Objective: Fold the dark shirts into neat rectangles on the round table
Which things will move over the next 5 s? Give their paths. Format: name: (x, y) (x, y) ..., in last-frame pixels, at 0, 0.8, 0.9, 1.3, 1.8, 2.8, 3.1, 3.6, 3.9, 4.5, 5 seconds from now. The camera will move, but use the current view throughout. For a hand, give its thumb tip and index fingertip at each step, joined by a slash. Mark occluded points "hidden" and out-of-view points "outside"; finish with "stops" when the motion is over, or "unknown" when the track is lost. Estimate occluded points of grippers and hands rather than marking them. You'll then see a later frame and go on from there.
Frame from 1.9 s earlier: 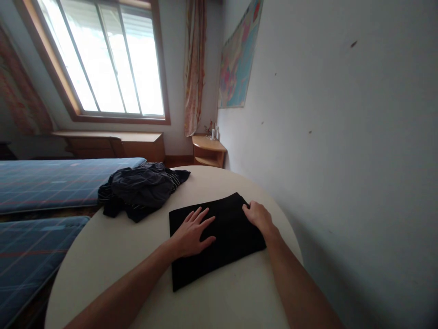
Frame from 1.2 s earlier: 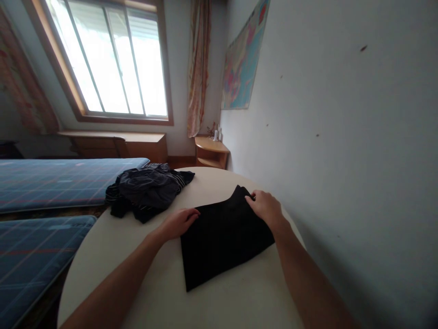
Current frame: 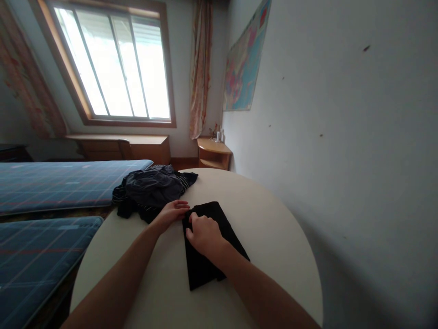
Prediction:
plain black shirt: (212, 243) (212, 241) (212, 241) (210, 240) (209, 242) (228, 223) (245, 208) (262, 199) (270, 196) (273, 196) (273, 196)
left hand: (192, 208)/(188, 205) (193, 212)/(189, 209) (192, 214)/(189, 211) (187, 211)/(186, 213) (190, 206)/(191, 202) (199, 214)/(195, 204) (201, 220)/(198, 209) (200, 219)/(198, 208) (200, 220)/(198, 209) (200, 218)/(198, 207) (160, 197)/(151, 187)
right hand: (189, 228)/(192, 221) (203, 289)/(192, 258) (205, 280)/(194, 256) (203, 256)/(203, 251) (191, 265)/(193, 252) (208, 239)/(209, 216) (231, 220)/(231, 204) (245, 209)/(249, 198) (257, 207)/(256, 198) (259, 207)/(260, 198) (247, 211)/(245, 202)

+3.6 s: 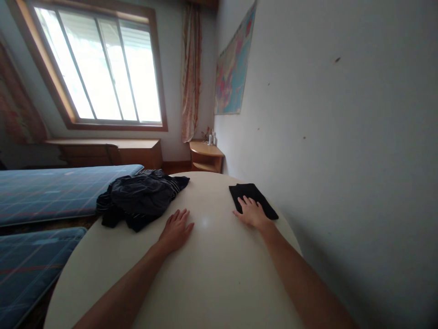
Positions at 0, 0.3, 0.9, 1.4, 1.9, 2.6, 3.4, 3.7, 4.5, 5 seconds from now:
plain black shirt: (251, 200) (259, 197) (263, 197) stops
dark gray polo shirt with white trim: (142, 194) (142, 194) (142, 194) (144, 193) (159, 192) (205, 219) (217, 231) (216, 234) (208, 231) (213, 239)
left hand: (191, 224)/(189, 213) (191, 224)/(189, 213) (191, 223)/(189, 212) (149, 203)/(138, 192) (175, 208)/(181, 202) (197, 222)/(194, 206) (203, 223)/(198, 231) (198, 227)/(193, 214) (184, 209)/(189, 206) (192, 211)/(195, 214)
right hand: (236, 211)/(240, 199) (247, 208)/(247, 199) (250, 208)/(250, 199) (238, 213)/(236, 204) (228, 215)/(226, 205) (226, 223)/(219, 215) (235, 220)/(226, 212) (233, 225)/(218, 213) (223, 229)/(219, 218) (220, 227)/(222, 215)

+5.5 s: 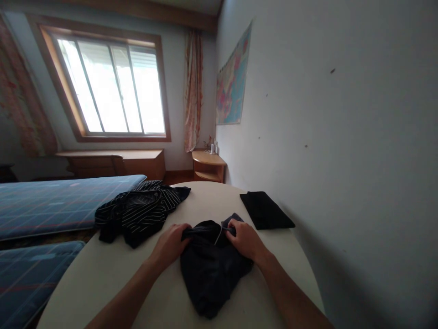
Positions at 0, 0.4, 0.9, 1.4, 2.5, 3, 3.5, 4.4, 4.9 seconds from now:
dark gray polo shirt with white trim: (212, 265) (208, 268) (222, 269) (218, 260) (221, 255) (221, 251) (218, 252) (220, 252) (216, 206)
left hand: (188, 234)/(191, 228) (184, 223)/(186, 216) (198, 242)/(188, 214) (188, 228)/(191, 233) (186, 226)/(182, 210) (180, 229)/(186, 223) (185, 244)/(188, 236) (174, 229)/(187, 226) (181, 195)/(189, 186)
right hand: (225, 231)/(228, 232) (218, 240)/(224, 239) (232, 218)/(228, 214) (238, 215)/(232, 207) (234, 225)/(240, 212) (247, 216)/(245, 208) (232, 237)/(232, 231) (236, 214)/(235, 211) (234, 177)/(233, 169)

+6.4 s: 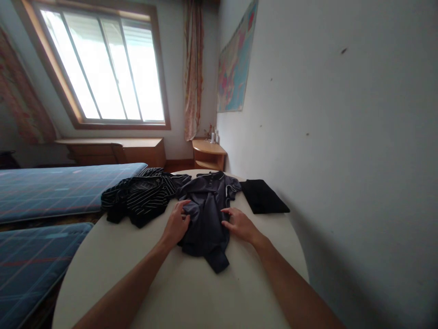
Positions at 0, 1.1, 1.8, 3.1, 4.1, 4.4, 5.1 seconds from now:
dark gray polo shirt with white trim: (207, 212) (210, 212) (203, 208) (205, 231) (205, 239) (209, 229) (206, 222)
left hand: (189, 215)/(190, 202) (166, 201)/(163, 193) (153, 206)/(153, 194) (209, 257)/(215, 232) (185, 187)/(190, 184) (194, 185)/(196, 184) (185, 173)/(185, 171)
right hand: (224, 221)/(221, 213) (252, 207)/(244, 199) (223, 237)/(222, 236) (223, 226)/(220, 212) (225, 213)/(226, 212) (226, 210)/(225, 210) (225, 212)/(223, 208)

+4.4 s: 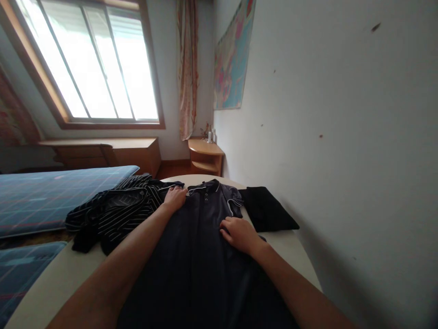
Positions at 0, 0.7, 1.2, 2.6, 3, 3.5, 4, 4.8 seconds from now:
dark gray polo shirt with white trim: (202, 254) (199, 246) (203, 259) (201, 254) (202, 256) stops
left hand: (186, 196)/(188, 195) (175, 183)/(175, 180) (187, 225)/(185, 210) (202, 236)/(202, 222) (202, 238)/(202, 222) (221, 303)/(235, 277) outside/(236, 301) (204, 230)/(202, 216)
right hand: (222, 231)/(222, 230) (222, 233)/(219, 227) (223, 228)/(221, 219) (232, 201)/(233, 199) (246, 184)/(250, 179) (257, 199)/(255, 190) (250, 201)/(252, 193) (257, 201)/(254, 191)

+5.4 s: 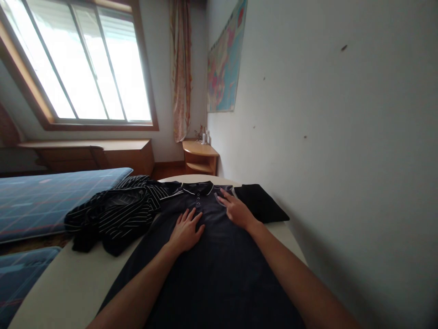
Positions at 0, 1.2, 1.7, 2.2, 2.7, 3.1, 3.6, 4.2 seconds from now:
dark gray polo shirt with white trim: (201, 254) (201, 258) (201, 258) (200, 245) (199, 242) (198, 242) (200, 249) (195, 253)
left hand: (203, 226)/(202, 213) (200, 231)/(199, 217) (200, 215)/(202, 205) (204, 202)/(201, 193) (205, 202)/(201, 193) (203, 201)/(198, 194) (207, 202)/(209, 195) (223, 223)/(223, 212)
right hand: (231, 209)/(219, 196) (219, 227)/(220, 212) (217, 232)/(220, 213) (217, 209)/(225, 205) (213, 193)/(221, 190) (213, 192)/(216, 188) (247, 215)/(241, 211) (246, 214)/(241, 210)

